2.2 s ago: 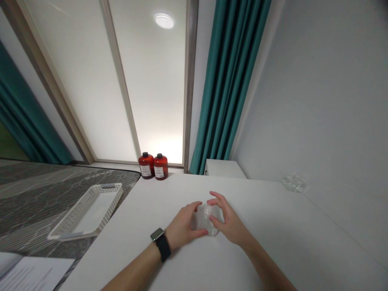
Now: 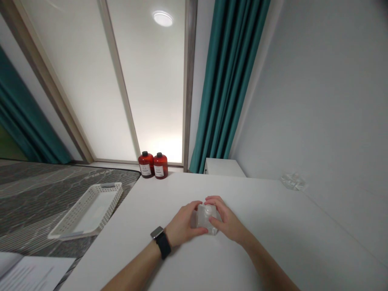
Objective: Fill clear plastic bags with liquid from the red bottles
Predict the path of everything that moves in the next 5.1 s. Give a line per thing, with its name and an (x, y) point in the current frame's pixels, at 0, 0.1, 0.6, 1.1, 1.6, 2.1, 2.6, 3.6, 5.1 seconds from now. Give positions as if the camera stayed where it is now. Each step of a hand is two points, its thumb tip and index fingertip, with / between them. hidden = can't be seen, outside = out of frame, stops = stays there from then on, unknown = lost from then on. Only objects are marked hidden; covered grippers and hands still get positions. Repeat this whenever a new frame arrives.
clear plastic pump bottle: (207, 218) (207, 218) (207, 218) (208, 219) (207, 220) (207, 219) (206, 218) (206, 219) (203, 211)
left hand: (205, 232)/(204, 205) (205, 232)/(204, 205) (205, 232)/(203, 205) (205, 232)/(203, 205) (203, 234)/(204, 205) (201, 233)/(203, 204) (202, 232)/(202, 205) (201, 231)/(203, 205) (200, 223)/(199, 200)
right hand: (210, 218)/(207, 208) (209, 218)/(208, 208) (209, 215)/(211, 202) (209, 215)/(210, 190) (207, 216)/(207, 193) (206, 216)/(203, 209) (205, 214)/(204, 211) (205, 214)/(203, 211) (209, 224)/(209, 196)

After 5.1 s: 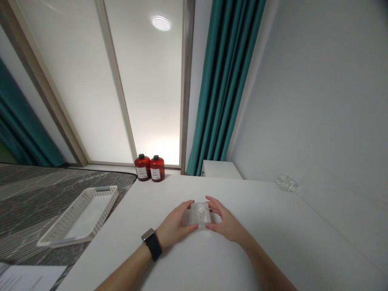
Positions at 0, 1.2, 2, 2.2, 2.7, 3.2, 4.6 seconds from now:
clear plastic pump bottle: (200, 214) hidden (268, 183) (271, 180) (272, 179) (273, 179) (276, 178)
right hand: (206, 227)/(206, 199) (257, 194)/(252, 192) (293, 197)/(293, 194) (296, 198)/(299, 195) (295, 198)/(300, 195) (295, 197)/(300, 195) (290, 196)/(287, 193)

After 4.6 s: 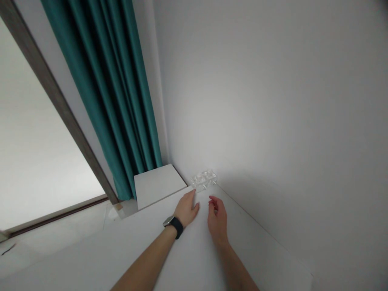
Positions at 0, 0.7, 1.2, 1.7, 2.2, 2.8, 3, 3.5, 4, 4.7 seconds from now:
left hand: (197, 203)/(197, 190) (198, 196)/(193, 183) (199, 189)/(192, 182) (199, 191)/(193, 183) (198, 191)/(193, 183) (198, 202)/(198, 194) (194, 209)/(195, 199) (165, 231)/(169, 219) (109, 268)/(116, 257) outside
right hand: (211, 203)/(209, 198) (212, 203)/(212, 196) (212, 203)/(212, 195) (213, 202)/(216, 194) (213, 202)/(216, 194) (213, 203)/(216, 194) (211, 204)/(214, 195) (202, 212)/(200, 203) (145, 246)/(146, 234) outside

